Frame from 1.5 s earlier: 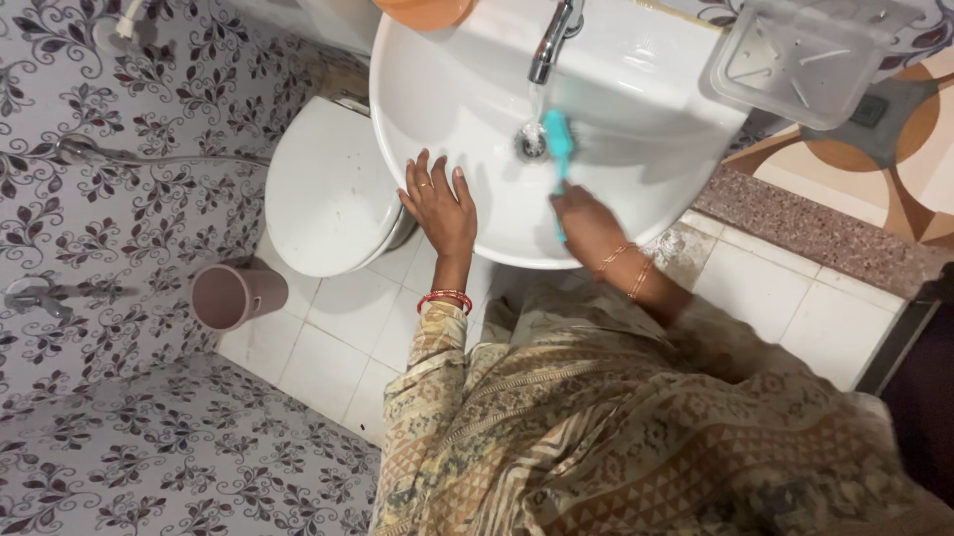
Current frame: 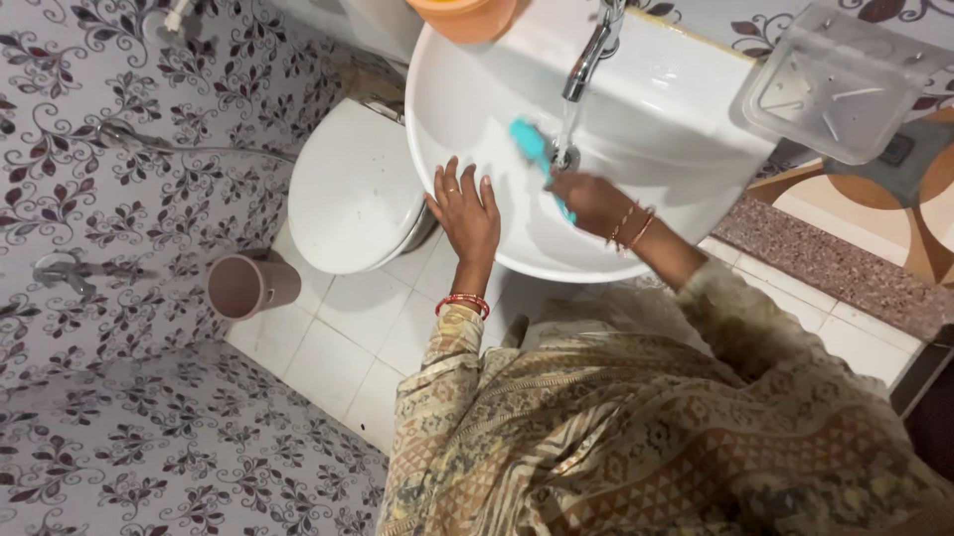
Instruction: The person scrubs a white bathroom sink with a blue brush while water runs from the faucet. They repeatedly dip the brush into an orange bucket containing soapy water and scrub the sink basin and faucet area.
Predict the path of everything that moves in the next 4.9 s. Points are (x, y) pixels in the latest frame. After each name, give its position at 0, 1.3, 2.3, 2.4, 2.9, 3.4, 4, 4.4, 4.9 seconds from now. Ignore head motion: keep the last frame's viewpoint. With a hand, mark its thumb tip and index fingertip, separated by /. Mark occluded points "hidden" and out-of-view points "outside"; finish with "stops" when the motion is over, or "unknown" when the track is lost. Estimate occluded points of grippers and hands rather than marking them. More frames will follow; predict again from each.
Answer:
turquoise scrub brush: (544, 167) (543, 178) (487, 196) (506, 179) (503, 141) (605, 180) (580, 214) (559, 207) (557, 175)
left hand: (485, 179)/(472, 167) (484, 180)/(472, 168) (478, 184)/(474, 166) (476, 185)/(473, 166) (417, 135)/(408, 123) (422, 135)/(410, 122) (515, 186)/(499, 156) (517, 195)/(507, 172) (512, 194)/(507, 176)
right hand: (574, 207)/(548, 194) (556, 228)/(542, 215) (542, 252)/(512, 218) (542, 230)/(510, 196) (509, 207)/(492, 158) (575, 229)/(574, 215) (566, 260)/(560, 231) (556, 253)/(549, 225) (539, 238)/(536, 217)

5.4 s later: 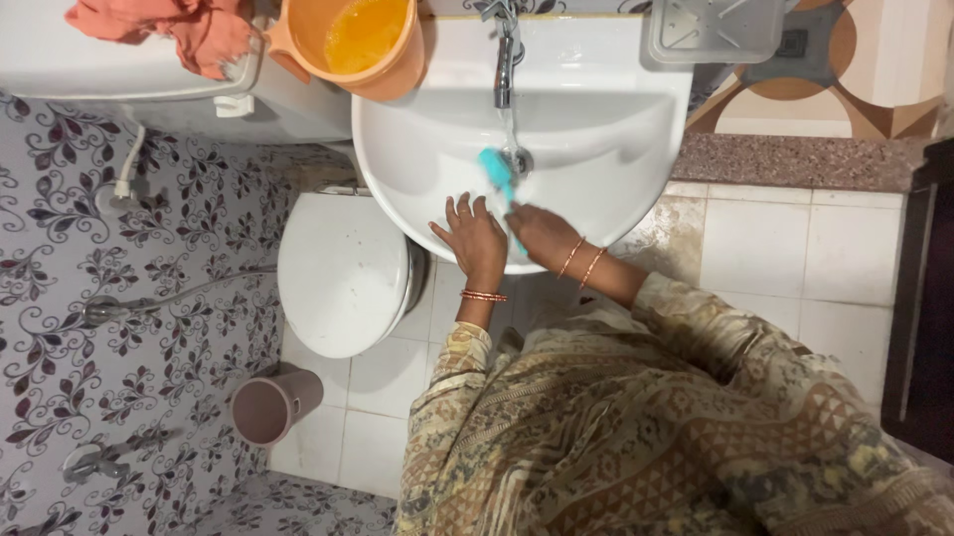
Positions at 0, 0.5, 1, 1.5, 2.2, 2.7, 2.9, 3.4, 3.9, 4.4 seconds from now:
turquoise scrub brush: (508, 195) (492, 206) (568, 180) (512, 188) (586, 170) (562, 175) (534, 244) (520, 189) (506, 206) (518, 186)
right hand: (529, 244)/(516, 219) (528, 240)/(507, 219) (555, 228)/(557, 214) (537, 233)/(521, 217) (617, 201)/(586, 184) (597, 216)/(567, 190) (589, 253)/(543, 238) (552, 222)/(526, 207) (562, 223)/(527, 212) (558, 211)/(532, 206)

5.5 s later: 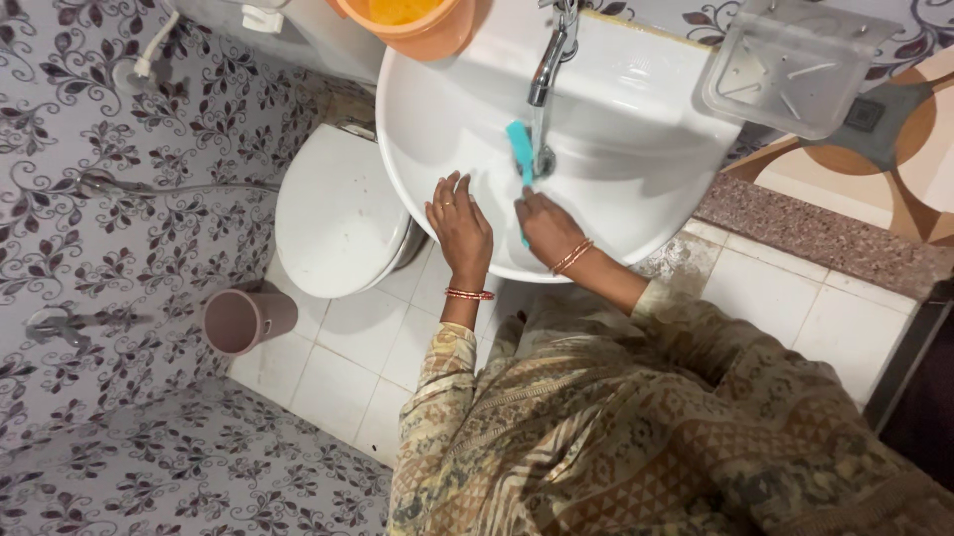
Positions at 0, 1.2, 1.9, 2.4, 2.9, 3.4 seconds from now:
turquoise scrub brush: (526, 176) (494, 185) (433, 143) (461, 176) (475, 220) (539, 205)
left hand: (471, 199)/(467, 175) (449, 197)/(445, 174) (374, 145)/(368, 133) (382, 140)/(378, 130) (397, 141)/(373, 125) (496, 203)/(487, 174)
right hand: (529, 231)/(516, 204) (515, 242)/(486, 205) (449, 222)/(429, 170) (465, 229)/(455, 192) (486, 251)/(486, 241) (524, 248)/(528, 238)

